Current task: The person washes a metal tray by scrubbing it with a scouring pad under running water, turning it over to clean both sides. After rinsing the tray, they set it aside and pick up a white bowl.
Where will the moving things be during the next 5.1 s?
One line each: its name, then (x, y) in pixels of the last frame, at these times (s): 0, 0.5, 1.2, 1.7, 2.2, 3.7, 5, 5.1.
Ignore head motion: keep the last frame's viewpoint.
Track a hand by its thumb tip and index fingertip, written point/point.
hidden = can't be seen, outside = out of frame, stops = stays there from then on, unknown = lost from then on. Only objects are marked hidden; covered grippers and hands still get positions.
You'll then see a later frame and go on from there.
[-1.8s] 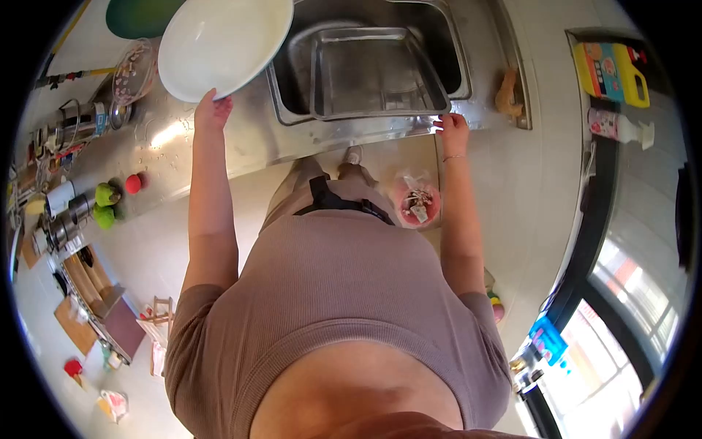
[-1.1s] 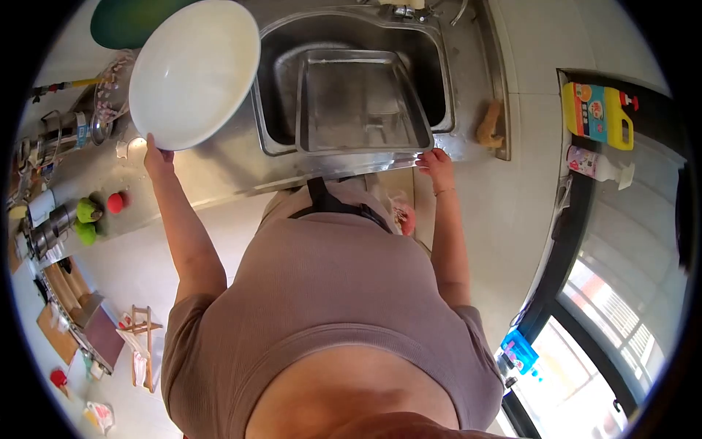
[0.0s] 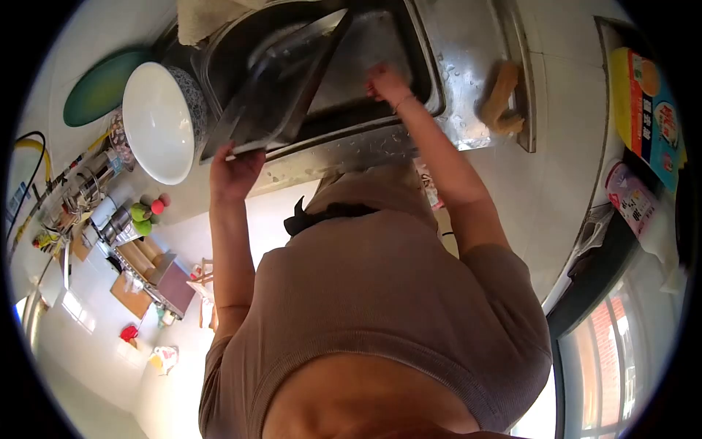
rectangular metal tray: (280, 86) (276, 73) (280, 107) (286, 122) (287, 129) (232, 148) (220, 154) (221, 154)
dark steel scouring pad: hidden hidden hidden (326, 54) (248, 101) (262, 72) (290, 100) (280, 100)
left hand: (230, 139)/(242, 129) (221, 96)/(241, 99) (250, 160)/(258, 145) (271, 181)/(277, 164) (275, 174)/(281, 162) (227, 206)/(216, 192) (218, 223)/(205, 215) (218, 221)/(206, 214)
right hand: (367, 66)/(366, 74) (337, 79)/(335, 70) (333, 76)/(337, 67) (385, 24)/(396, 24) (295, 67)/(302, 60) (293, 54)/(293, 42) (311, 90)/(312, 85) (307, 84)/(307, 81)

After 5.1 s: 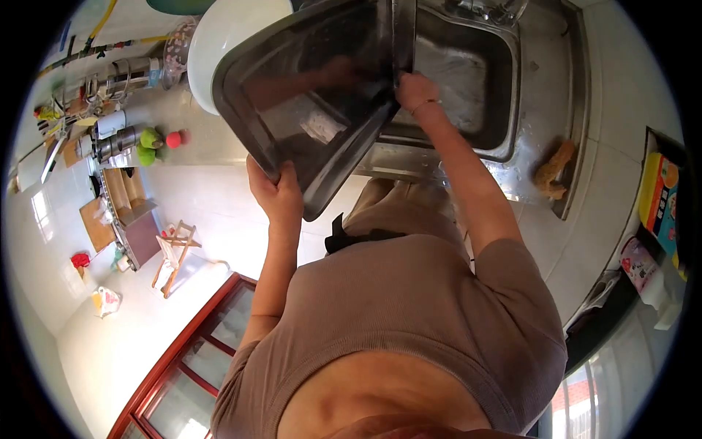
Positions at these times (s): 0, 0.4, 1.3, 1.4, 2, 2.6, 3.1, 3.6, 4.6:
rectangular metal tray: (318, 97) (317, 95) (371, 111) (374, 111) (382, 109) (383, 112) (384, 119) (380, 112) (359, 108)
dark steel scouring pad: (398, 81) (399, 84) (420, 63) (420, 63) (420, 63) (337, 65) (417, 50) (343, 32) (400, 43)
left hand: (285, 161)/(274, 147) (288, 149)/(278, 136) (309, 141)/(312, 132) (313, 141)/(315, 132) (318, 140)/(323, 130) (328, 147)/(329, 135) (329, 151)/(330, 140) (325, 141)/(326, 129) (309, 142)/(308, 128)
right hand: (404, 85)/(403, 82) (410, 89)/(409, 86) (479, 11)/(486, 16) (481, 11)/(488, 15) (482, 13)/(492, 14) (348, 62)/(350, 56) (424, 46)/(429, 35) (361, 38)/(357, 24) (398, 46)/(399, 36)

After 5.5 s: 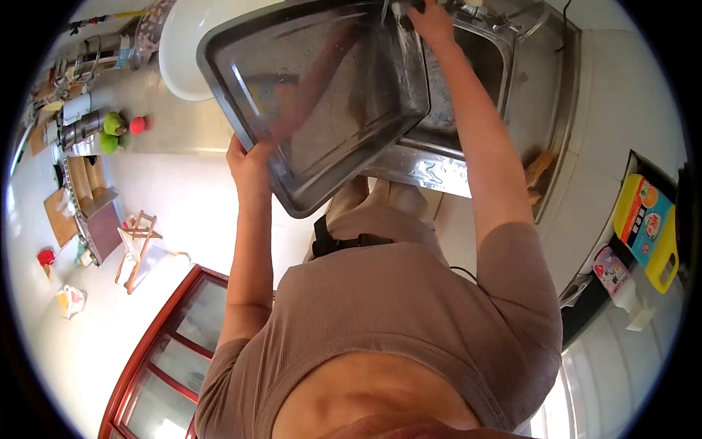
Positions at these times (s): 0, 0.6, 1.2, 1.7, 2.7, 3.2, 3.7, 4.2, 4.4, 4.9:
rectangular metal tray: (318, 97) (316, 101) (315, 104) (339, 87) (330, 88) (391, 73) (381, 85) (376, 86) (375, 93) (385, 76)
dark steel scouring pad: (414, 10) (384, 5) (397, 8) (259, 48) (330, 17) (355, 50) (378, 86) (330, 26) (371, 23) (321, 2)
left hand: (267, 140)/(265, 126) (266, 148)/(264, 133) (269, 152)/(268, 136) (296, 134)/(291, 115) (327, 139)/(304, 116) (382, 138)/(370, 111) (338, 34)/(339, 41) (332, 81)/(334, 75) (336, 96)/(329, 78) (337, 85)/(337, 66)
right hand: (413, 5)/outside outside (398, 12)/outside (263, 70)/(252, 43) outside/(332, 1) (357, 27)/(354, 22) (383, 113)/(380, 96) (342, 26)/(328, 18) (378, 26)/(371, 16) (329, 10)/outside

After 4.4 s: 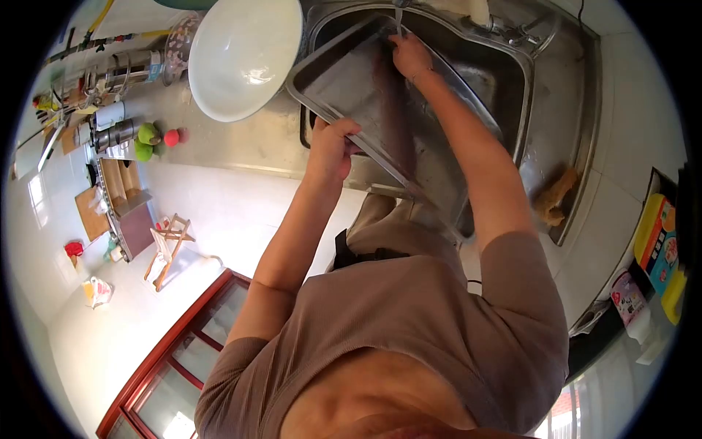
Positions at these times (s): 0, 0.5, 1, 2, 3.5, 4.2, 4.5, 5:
rectangular metal tray: (393, 119) (401, 102) (390, 102) (387, 109) (404, 107) (404, 112) (385, 114) (371, 114)
dark steel scouring pad: (392, 42) (335, 26) (366, 11) (364, 45) (354, 69) (319, 32) (385, 38) (359, 27)
left hand: (354, 123)/(348, 104) (355, 113)/(355, 92) (351, 121)/(349, 101) (363, 150)/(350, 126) (351, 70)/(357, 72) (348, 105)/(350, 89) (338, 116)/(342, 95) (323, 121)/(330, 93)
right hand: (398, 46)/(391, 35) (343, 37)/(320, 26) (368, 28)/(357, 9) (363, 35)/(368, 34) (354, 80)/(348, 66) (331, 41)/(324, 26) (395, 39)/(389, 27) (372, 26)/(364, 16)

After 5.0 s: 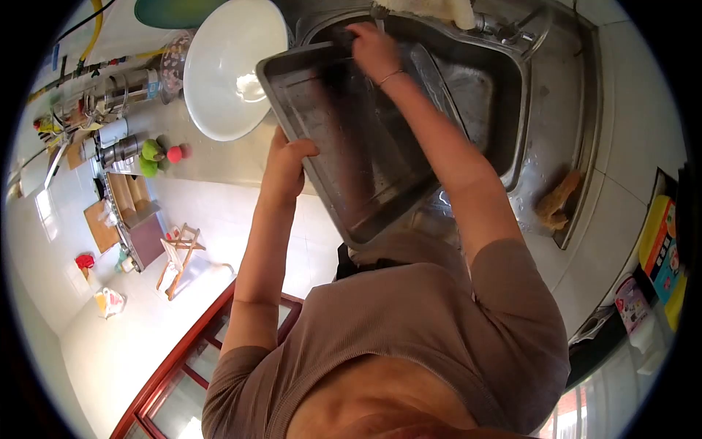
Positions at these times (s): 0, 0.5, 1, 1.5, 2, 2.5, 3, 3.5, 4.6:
rectangular metal tray: (360, 132) (333, 130) (351, 142) (332, 138) (325, 140) (325, 139) (327, 131) (326, 131) (357, 116)
dark steel scouring pad: (346, 38) (373, 46) (309, 76) (418, 39) (382, 82) (401, 38) (336, 125) (421, 92) (318, 132)
left hand: (311, 143)/(318, 113) (284, 160)/(291, 127) (285, 168)/(293, 142) (282, 174)/(286, 144) (276, 178)/(278, 148) (284, 178)/(285, 147) (284, 168)/(284, 140) (275, 163)/(278, 138) (296, 153)/(306, 133)
right hand: (359, 36)/(349, 26) (373, 47)/(379, 35) (324, 76)/(317, 67) (417, 50)/(415, 40) (392, 84)/(390, 73) (399, 42)/(400, 32) (347, 133)/(346, 117) (414, 96)/(419, 83) (343, 133)/(323, 132)

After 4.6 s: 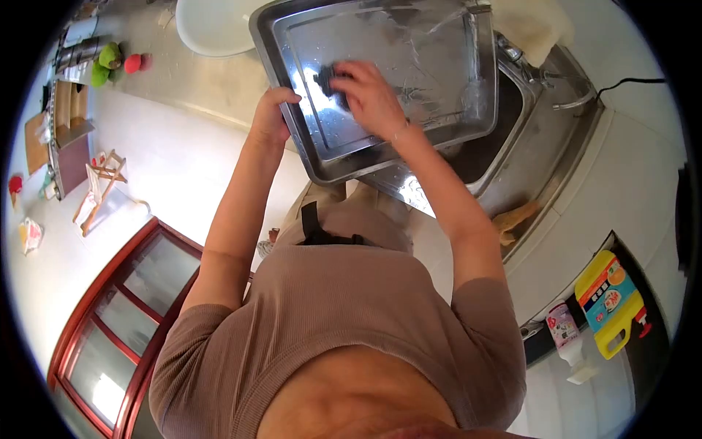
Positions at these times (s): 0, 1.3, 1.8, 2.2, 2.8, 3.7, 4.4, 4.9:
rectangular metal tray: (378, 79) (337, 92) (328, 84) (336, 94) (342, 92) (349, 98) (381, 97) (376, 106)
dark steel scouring pad: (329, 79) (428, 10) (448, 92) (463, 18) (453, 18) (436, 12) (297, 83) (287, 87)
left hand: (296, 92)/(311, 75) (263, 120)/(273, 97) (266, 112)/(271, 85) (270, 119)/(278, 86) (277, 117)/(282, 86) (291, 114)/(295, 83) (292, 115)/(311, 95) (288, 118)/(303, 108)
right hand: (354, 90)/(336, 81) (442, 5)/outside (451, 97)/(448, 90) (461, 15)/(473, 5) (450, 28)/(469, 16) (441, 23)/(448, 11) (313, 94)/(293, 81) (299, 92)/(288, 81)

